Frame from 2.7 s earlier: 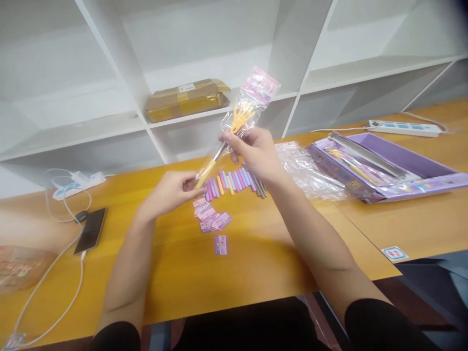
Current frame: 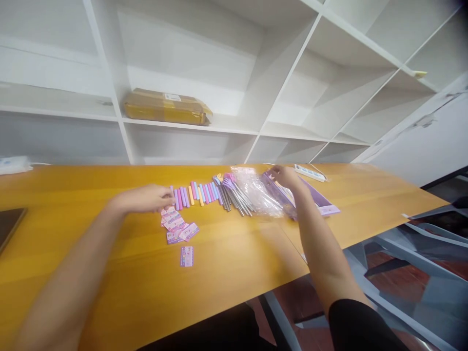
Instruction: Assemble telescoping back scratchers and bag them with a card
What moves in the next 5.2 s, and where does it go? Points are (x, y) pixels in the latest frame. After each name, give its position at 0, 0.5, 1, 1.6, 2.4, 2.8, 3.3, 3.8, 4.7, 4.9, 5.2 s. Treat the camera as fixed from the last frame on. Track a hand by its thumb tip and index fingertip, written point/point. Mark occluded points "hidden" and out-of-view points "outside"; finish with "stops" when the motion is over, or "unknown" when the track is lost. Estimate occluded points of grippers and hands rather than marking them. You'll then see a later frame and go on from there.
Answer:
yellow back scratcher in clear bag with pink card: (282, 190) (291, 191) (291, 191) (291, 191) (291, 191) (291, 191) (291, 191) hidden hidden hidden hidden
purple handle grip: (173, 196) (173, 196) (172, 191) (165, 181) (180, 168) (177, 165) (182, 169) (181, 173) (185, 173) (181, 172) (181, 173)
telescoping metal rod with purple claw: hidden hidden (238, 190) (246, 177) (226, 158) (225, 158) (222, 166) (219, 167) (225, 168) (222, 168) (217, 170)
left hand: (176, 202)/(169, 208) (178, 198)/(168, 188) (170, 196)/(168, 190) (162, 183)/(162, 188) (173, 172)/(178, 173) (170, 168)/(175, 169) (170, 175)/(181, 171) (181, 175)/(183, 176) (189, 177)/(191, 176) stops
right hand: (268, 171)/(266, 174) (230, 190)/(236, 193) (232, 191)/(233, 189) (242, 167)/(243, 174) (244, 148)/(241, 154) (244, 151)/(238, 157) (243, 160)/(234, 164) (236, 158)/(230, 167) (246, 156)/(240, 165) (241, 157)/(235, 166) (234, 161)/(227, 171)

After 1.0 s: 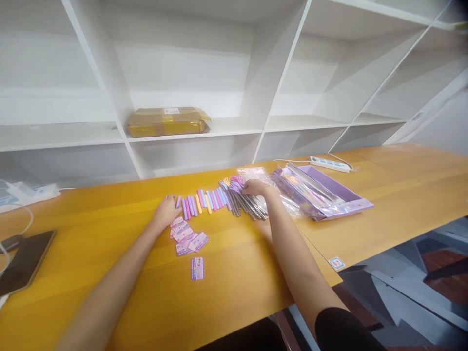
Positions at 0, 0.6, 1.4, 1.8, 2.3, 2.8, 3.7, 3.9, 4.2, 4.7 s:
purple handle grip: (178, 202) (170, 193) (175, 183) (171, 180) (175, 184) (177, 187) stops
telescoping metal rod with purple claw: (247, 193) (253, 178) (224, 165) (222, 165) (221, 174) (218, 175) (224, 175) (221, 175) (217, 178) (213, 182)
left hand: (179, 206)/(176, 200) (169, 195)/(170, 199) (174, 185)/(180, 185) (169, 182)/(176, 181) (170, 189)/(180, 183) (182, 187)/(185, 187) (188, 188)/(191, 187) (185, 188)/(187, 186) (186, 189)/(188, 187) (190, 190)/(191, 189)
right hand: (240, 195)/(242, 192) (246, 169)/(249, 176) (241, 152)/(240, 158) (241, 155)/(237, 161) (240, 165)/(233, 169) (233, 164)/(230, 173) (244, 160)/(240, 169) (239, 162)/(235, 171) (232, 167)/(227, 177) (223, 171)/(219, 182)

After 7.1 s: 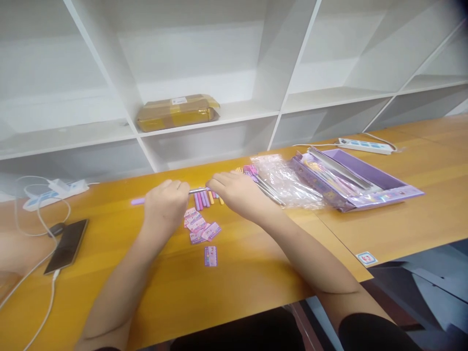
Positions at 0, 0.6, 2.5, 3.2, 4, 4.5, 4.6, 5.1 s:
purple handle grip: (146, 200) (130, 183) (105, 170) (132, 167) (161, 172) (166, 173) stops
telescoping metal rod with purple claw: (203, 189) (203, 169) (221, 153) (222, 151) (228, 155) (223, 158) stops
left hand: (176, 191)/(179, 203) (152, 181)/(155, 188) (113, 170)/(104, 170) (141, 168)/(132, 167) (171, 173)/(164, 173) (174, 174)/(168, 172) (176, 174)/(169, 172) (182, 176)/(175, 175)
right hand: (220, 185)/(214, 194) (239, 160)/(230, 162) (312, 144)/(301, 136) (292, 144)/(282, 143) (274, 146)/(264, 146) (255, 153)/(248, 154) (253, 154)/(247, 155) (247, 159)/(242, 159)

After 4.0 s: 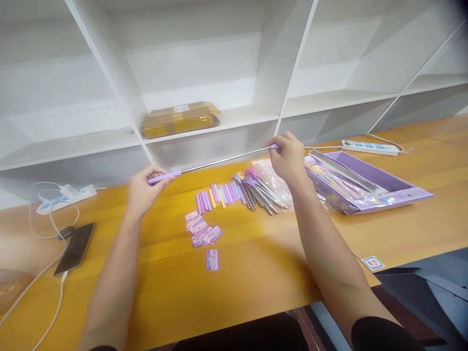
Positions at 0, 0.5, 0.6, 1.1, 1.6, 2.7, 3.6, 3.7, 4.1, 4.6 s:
purple handle grip: (165, 176) (169, 178) (169, 178) (171, 180) (193, 184) (173, 192) (170, 195) (169, 195) (166, 189) (144, 181)
telescoping metal rod with purple claw: (228, 159) (223, 162) (223, 163) (223, 165) (225, 172) (207, 187) (206, 192) (206, 191) (204, 187) (198, 175)
left hand: (174, 177)/(167, 178) (177, 178)/(170, 177) (178, 178)/(172, 177) (184, 180)/(177, 179) (201, 186)/(197, 184) (189, 192)/(189, 196) (191, 192)/(193, 197) (191, 192)/(193, 197) (186, 189)/(189, 192) (164, 181)/(168, 184)
right hand: (273, 149)/(264, 149) (254, 157)/(247, 158) (252, 158)/(246, 159) (246, 163)/(241, 163) (234, 169)/(228, 171) (213, 186)/(214, 188) (209, 192)/(210, 193) (208, 193)/(211, 195) (212, 189)/(215, 192) (229, 173)/(225, 173)

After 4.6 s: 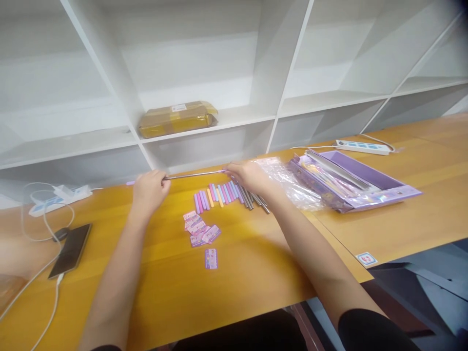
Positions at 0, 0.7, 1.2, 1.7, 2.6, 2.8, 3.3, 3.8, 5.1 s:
purple handle grip: (141, 181) (120, 176) (90, 177) (102, 179) (105, 174) (104, 174) (104, 175) (109, 177) (126, 173)
telescoping metal rod with purple claw: (196, 175) (196, 166) (197, 159) (206, 161) (210, 155) (209, 155) (209, 154) (215, 155) (216, 153)
left hand: (161, 181)/(165, 184) (140, 176)/(144, 179) (117, 176)/(118, 178) (125, 179)/(128, 182) (123, 174)/(117, 179) (121, 174)/(115, 178) (122, 176)/(115, 181) (123, 178)/(121, 182) (139, 171)/(144, 171)
right hand: (226, 172)/(222, 173) (244, 160)/(238, 163) (276, 148)/(266, 148) (280, 149)/(274, 149) (294, 143)/(285, 143) (292, 143)/(283, 143) (294, 142)/(282, 142) (300, 143)/(290, 140) (291, 142)/(276, 142)

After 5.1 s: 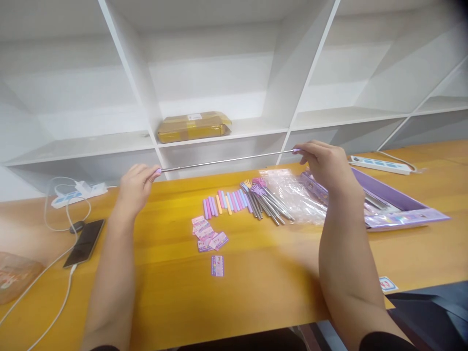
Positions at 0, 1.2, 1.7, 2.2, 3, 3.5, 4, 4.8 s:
purple handle grip: (146, 173) (159, 175) (161, 178) (176, 189) (179, 190) (179, 187) (172, 188) (141, 177)
telescoping metal rod with purple claw: (231, 160) (224, 165) (217, 174) (216, 188) (220, 191) (221, 190) (213, 193) (207, 176)
left hand: (158, 172)/(162, 172) (171, 175)/(177, 175) (177, 178)/(183, 178) (193, 188)/(200, 188) (190, 190)/(206, 190) (200, 192)/(206, 190) (191, 194)/(199, 195) (162, 180)/(166, 183)
right hand: (307, 154)/(291, 154) (277, 162)/(262, 161) (259, 176)/(242, 173) (240, 190)/(225, 189) (245, 192)/(228, 192) (233, 194)/(229, 194) (224, 196)/(224, 198) (240, 178)/(237, 178)

